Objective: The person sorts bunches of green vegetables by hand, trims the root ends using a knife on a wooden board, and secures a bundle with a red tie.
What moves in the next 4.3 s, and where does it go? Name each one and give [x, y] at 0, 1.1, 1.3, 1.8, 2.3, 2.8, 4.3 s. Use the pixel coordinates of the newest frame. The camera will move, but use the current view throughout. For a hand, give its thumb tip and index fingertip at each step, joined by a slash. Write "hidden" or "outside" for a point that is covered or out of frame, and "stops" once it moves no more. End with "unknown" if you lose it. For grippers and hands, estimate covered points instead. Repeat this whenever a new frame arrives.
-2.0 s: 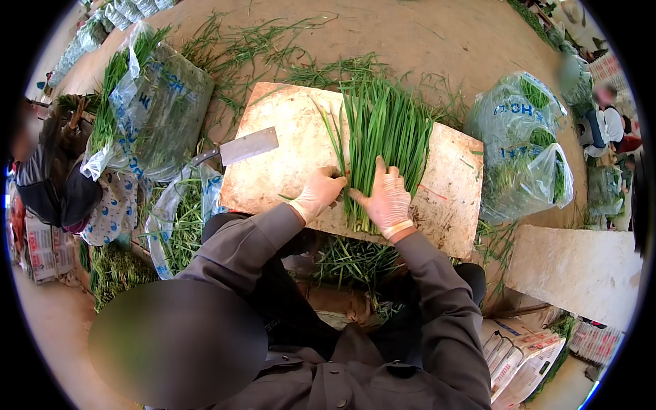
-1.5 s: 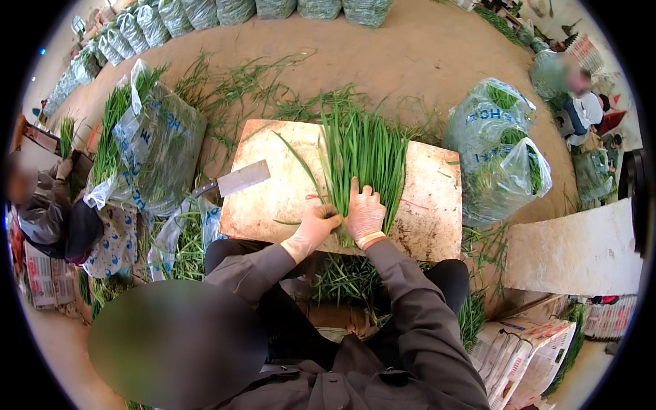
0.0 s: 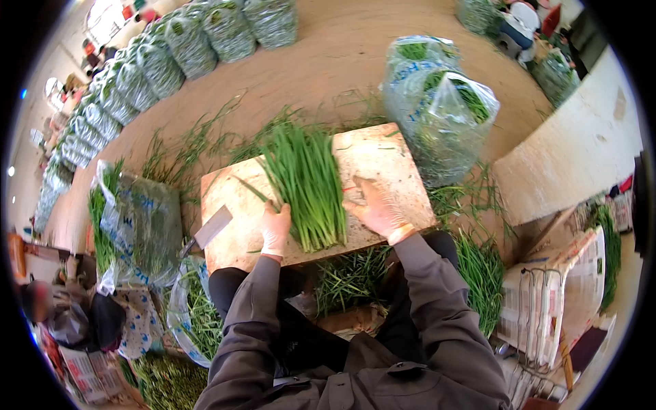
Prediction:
bunch of long green chives: hidden hidden hidden [435, 275] [461, 268] [495, 277] [458, 283]
left hand: [285, 204]/[270, 200] [289, 203]/[267, 191] [299, 200]/[273, 187] [310, 205]/[282, 187] [307, 201]/[278, 186] [477, 240]/[474, 229] [454, 294]/[456, 280]
right hand: [346, 203]/[356, 177] [431, 278]/[448, 259] [423, 266]/[445, 243] [431, 267]/[433, 258] [456, 270]/[462, 261] [488, 276]/[499, 261] [473, 269]/[473, 262]

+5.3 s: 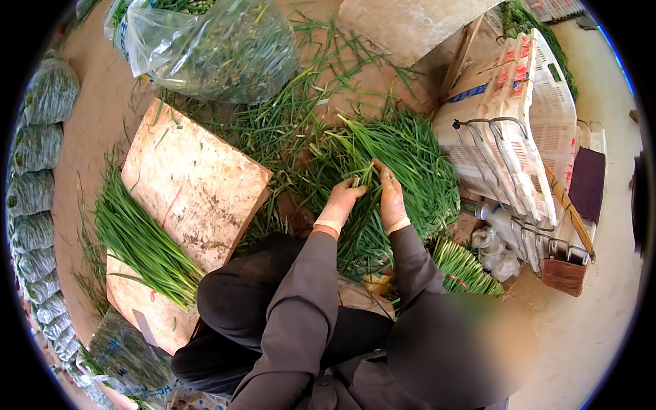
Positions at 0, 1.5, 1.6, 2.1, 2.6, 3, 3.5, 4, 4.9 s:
bunch of long green chives: [367, 195] [359, 188] [352, 185] [338, 196] [342, 191] [341, 195] [344, 203] [346, 200] [345, 194]
left hand: [366, 187]/[363, 178] [353, 163]/[354, 163] [345, 162]/[340, 159] [338, 174]/[334, 173] [340, 162]/[326, 163] [338, 167]/[333, 165] [338, 173]/[331, 170] [342, 174]/[337, 174] [340, 171]/[337, 178]
right hand: [386, 169]/[375, 160] [356, 163]/[354, 160] [349, 154]/[342, 154] [355, 159]/[374, 137] [360, 177]/[366, 169] [353, 187]/[358, 177] [355, 201]/[357, 203] [364, 160]/[369, 153] [381, 144]/[387, 130]

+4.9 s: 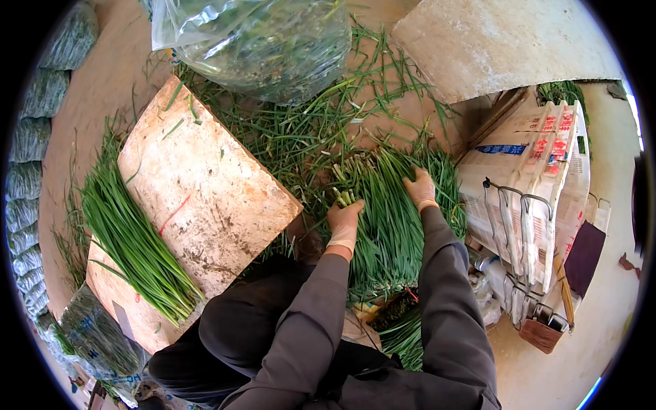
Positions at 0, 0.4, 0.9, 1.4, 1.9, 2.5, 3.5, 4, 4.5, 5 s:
bunch of long green chives: [360, 225] [365, 228] [367, 218] [364, 223] [368, 227] [366, 228] [357, 225] [360, 225] [372, 232] [367, 232]
left hand: [360, 200]/[355, 206] [364, 199]/[359, 201] [361, 194]/[353, 191] [373, 203]/[365, 195] [376, 206]/[369, 196] [371, 203]/[362, 197] [359, 199]/[352, 188] [360, 199]/[355, 194] [379, 223]/[372, 212] [374, 208]/[369, 200]
right hand: [404, 178]/[412, 164] [393, 200]/[406, 183] [382, 219]/[390, 203] [370, 237]/[377, 227] [385, 185]/[389, 177] [432, 173]/[429, 178] [362, 200]/[359, 196] [371, 190]/[384, 188] [351, 173]/[367, 159] [386, 172]/[386, 158]

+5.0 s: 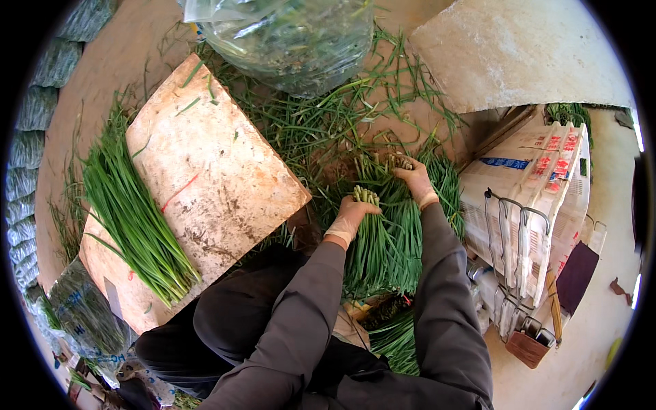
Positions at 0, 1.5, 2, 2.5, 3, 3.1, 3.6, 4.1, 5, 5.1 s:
bunch of long green chives: [368, 230] [399, 252] [409, 277] [481, 312] [507, 282] [497, 273] [169, 400] [210, 245] [226, 234] [226, 239]
left hand: [377, 206]/[373, 198] [380, 213]/[379, 191] [389, 226]/[391, 224] [354, 201]/[342, 178] [437, 246]/[427, 255] [468, 290]/[448, 297] outside/[237, 325] [212, 271]/[239, 244] [241, 279]/[239, 245] [238, 278]/[239, 246]
right hand: [392, 172]/[393, 159] [408, 243]/[413, 221] [425, 283]/[433, 257] [532, 328]/[549, 307] [543, 260]/[560, 247] [547, 257]/[567, 243] outside [277, 306]/[275, 295] [264, 264]/[262, 235] [265, 259]/[257, 233]

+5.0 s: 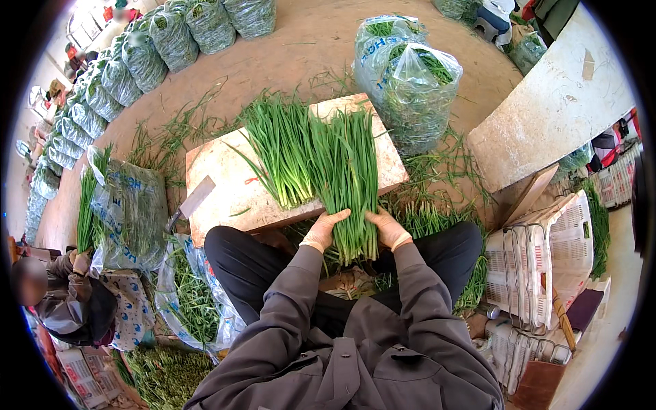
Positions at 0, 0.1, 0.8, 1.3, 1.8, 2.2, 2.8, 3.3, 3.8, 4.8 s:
bunch of long green chives: [348, 184] [349, 185] [357, 94] [355, 108] [336, 157] [315, 210] [285, 214] [278, 215] [287, 210] [260, 210]
left hand: [348, 210]/[347, 201] [347, 208]/[347, 202] [367, 168]/[351, 129] [351, 160]/[344, 131] [333, 169]/[340, 160] [292, 206]/[311, 196] [263, 217]/[293, 178] [250, 217]/[266, 179] [262, 209]/[277, 193] [238, 214]/[259, 178]
right hand: [366, 209]/[362, 204] [374, 199]/[363, 197] [369, 163]/[372, 125] [358, 154]/[367, 125] [350, 141]/[340, 146] [315, 184]/[328, 184] [328, 237]/[327, 220] [339, 221]/[340, 222] [360, 204]/[362, 207] [393, 184]/[401, 178]

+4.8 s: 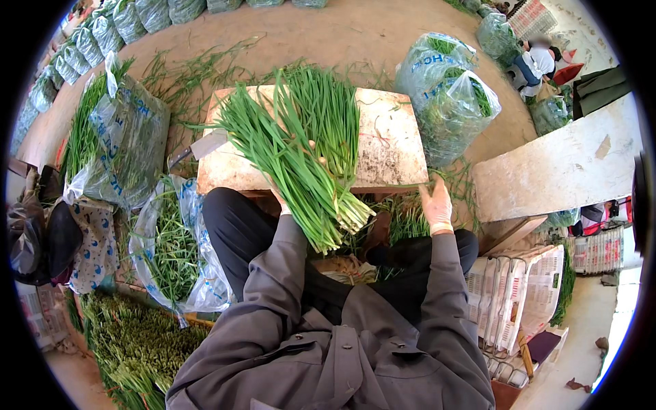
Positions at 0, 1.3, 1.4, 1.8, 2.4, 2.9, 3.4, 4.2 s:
bunch of long green chives: [292, 172] [297, 177] [300, 175] [300, 177] [308, 174] [294, 178] [316, 180] [313, 181]
left hand: [269, 169]/[299, 140] [269, 171]/[304, 150] [271, 170]/[306, 150] [276, 173]/[302, 159] [283, 173]/[314, 150] [273, 175]/[299, 154] [296, 175]/[316, 166] [288, 169]/[316, 156]
right hand: [420, 186]/[427, 183] [454, 187]/[451, 188] [458, 188]/[457, 191] [363, 187]/[356, 190] [358, 193]/[350, 159] [387, 191]/[390, 174] [354, 202]/[352, 189] [366, 202]/[352, 176]

